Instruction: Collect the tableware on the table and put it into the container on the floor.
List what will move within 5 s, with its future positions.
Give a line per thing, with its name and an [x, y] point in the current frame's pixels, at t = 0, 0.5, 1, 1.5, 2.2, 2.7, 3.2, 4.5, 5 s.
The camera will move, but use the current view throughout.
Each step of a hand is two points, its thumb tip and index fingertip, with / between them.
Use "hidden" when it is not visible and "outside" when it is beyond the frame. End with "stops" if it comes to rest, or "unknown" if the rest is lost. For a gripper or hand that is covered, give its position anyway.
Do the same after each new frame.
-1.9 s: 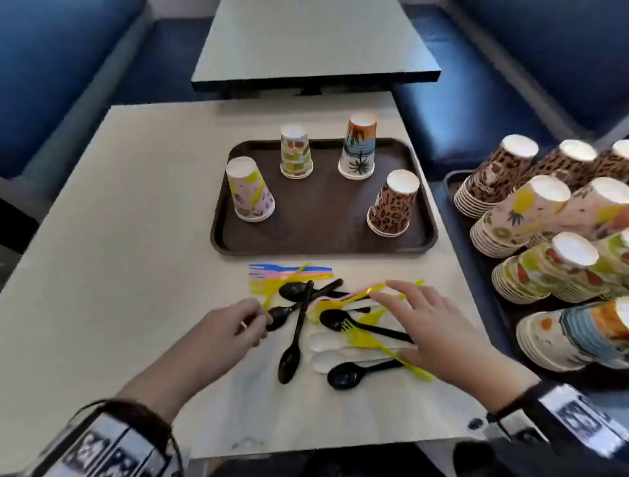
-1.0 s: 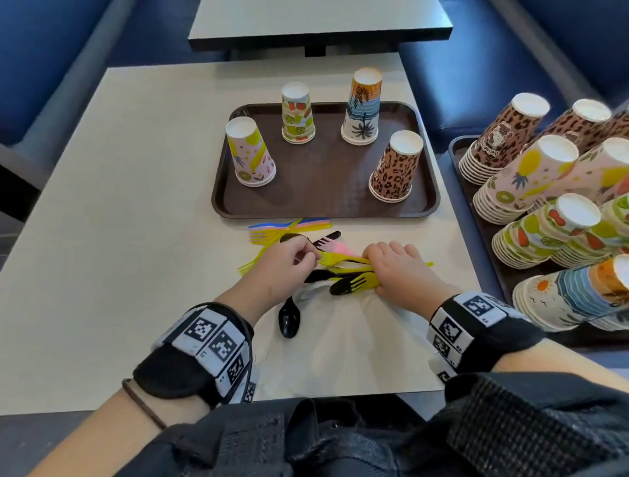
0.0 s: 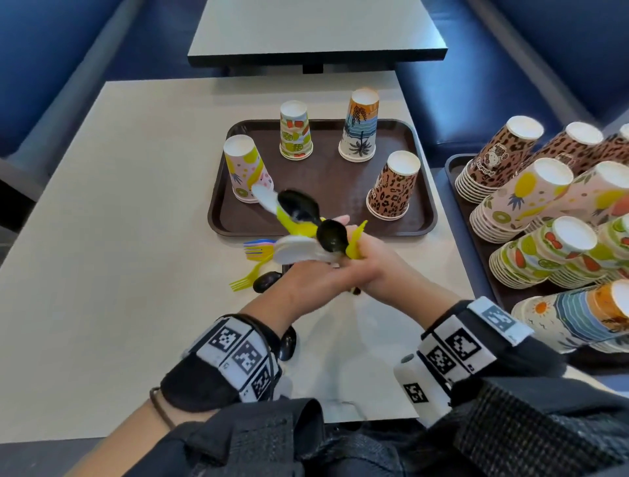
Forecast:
bunch of plastic spoons and forks: [314, 234] [308, 212] [312, 189] [322, 211] [247, 222] [266, 231] [247, 223] [267, 206] [237, 227]
left hand: [382, 266]/[379, 238] [343, 215]/[359, 231] [357, 204]/[337, 222] [343, 236]/[329, 243] [270, 230]/[272, 250] [281, 244]/[277, 261] [277, 229]/[273, 244] [293, 208]/[297, 210] [260, 228]/[264, 237]
right hand: [328, 257]/[314, 245] [317, 273]/[318, 230] [322, 259]/[320, 277] [350, 98]/[323, 91] [313, 275]/[305, 264] [316, 290]/[296, 289] [355, 242]/[343, 235] [300, 275]/[291, 261] [358, 276]/[347, 270]

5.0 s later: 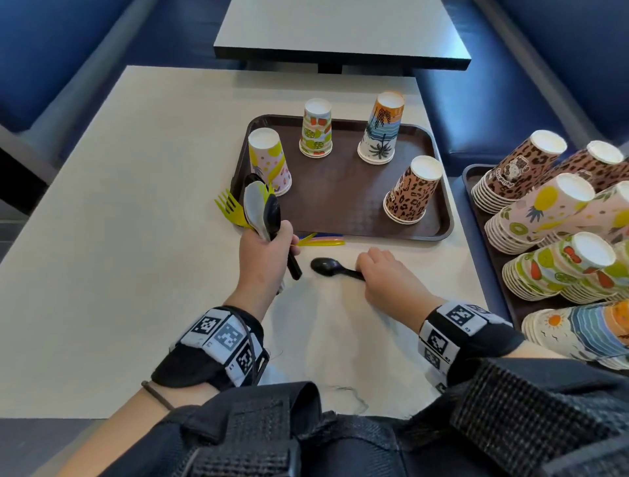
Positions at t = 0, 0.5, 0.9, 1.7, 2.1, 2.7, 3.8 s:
bunch of plastic spoons and forks: [261, 218] [273, 231] [229, 236] [241, 231] [230, 234] [249, 230] [279, 236]
left hand: [283, 222]/[287, 230] [300, 232]/[297, 232] [257, 241]/[257, 246] [265, 236]/[272, 231] [256, 243]/[255, 245] [274, 233]/[274, 241] [291, 255]/[287, 248]
right hand: [372, 276]/[361, 270] [303, 261]/[300, 253] [298, 261]/[285, 243] [271, 247]/[271, 251] [307, 261]/[288, 240] [308, 274]/[312, 266] [264, 192]/[246, 169]

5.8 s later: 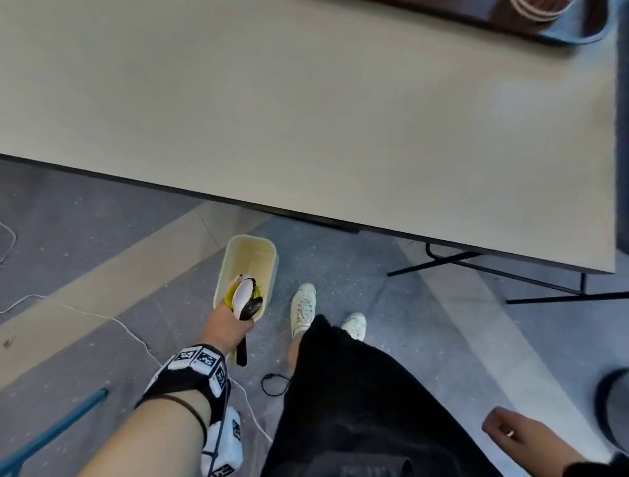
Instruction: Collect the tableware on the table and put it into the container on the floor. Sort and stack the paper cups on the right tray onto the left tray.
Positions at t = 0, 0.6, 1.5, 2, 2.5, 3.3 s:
bunch of plastic spoons and forks: [243, 305] [249, 270] [287, 248] hidden hidden hidden
left hand: [251, 324]/[242, 309] [257, 287]/[230, 273] unknown
right hand: [483, 431]/[472, 421] [448, 373]/[429, 366] [556, 313]/[547, 304] outside outside outside

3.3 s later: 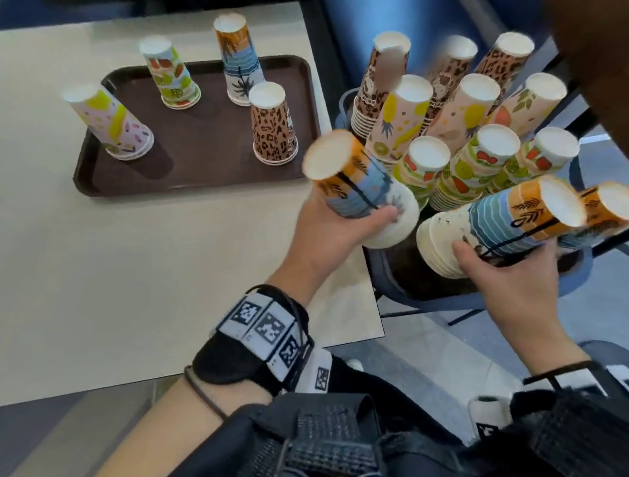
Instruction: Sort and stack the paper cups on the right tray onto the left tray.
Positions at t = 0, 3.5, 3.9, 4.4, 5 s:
stack of beach-print paper cups: [598, 214] hidden hidden hidden [223, 2]

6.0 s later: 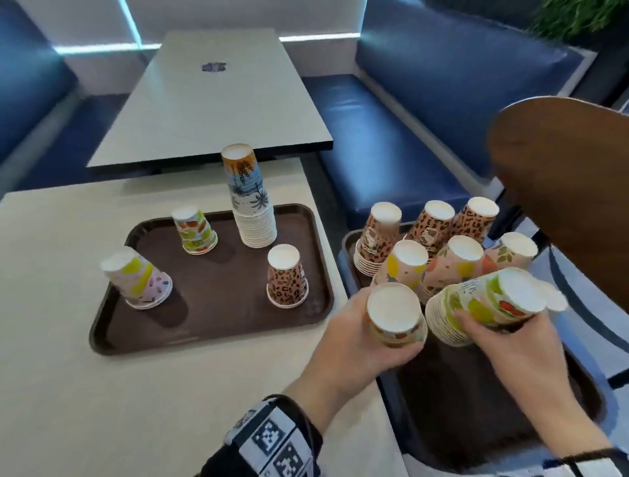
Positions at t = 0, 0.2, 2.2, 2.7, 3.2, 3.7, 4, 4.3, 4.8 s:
stack of green fruit-print paper cups: [396, 315] [265, 293] hidden hidden hidden hidden hidden hidden hidden
stack of green fruit-print paper cups: [484, 306] [391, 212] hidden hidden hidden hidden hidden hidden hidden
stack of green fruit-print paper cups: [550, 298] [550, 298] [550, 298] hidden hidden hidden hidden hidden [167, 184]
left hand: [420, 347]/[401, 292] [298, 318]/[266, 271] unknown
right hand: [455, 313]/[493, 275] [357, 229]/[393, 196] unknown

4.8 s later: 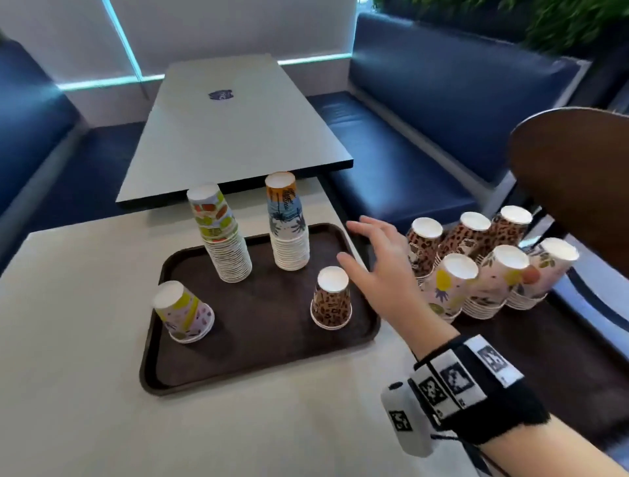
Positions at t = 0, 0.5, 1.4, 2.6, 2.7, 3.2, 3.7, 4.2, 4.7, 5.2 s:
stack of pink fruit-print paper cups: [449, 285] [449, 287] [403, 312] hidden hidden [153, 287] stops
stack of pink fruit-print paper cups: [494, 280] [493, 279] [512, 266] [184, 306] [184, 306] hidden hidden hidden hidden hidden

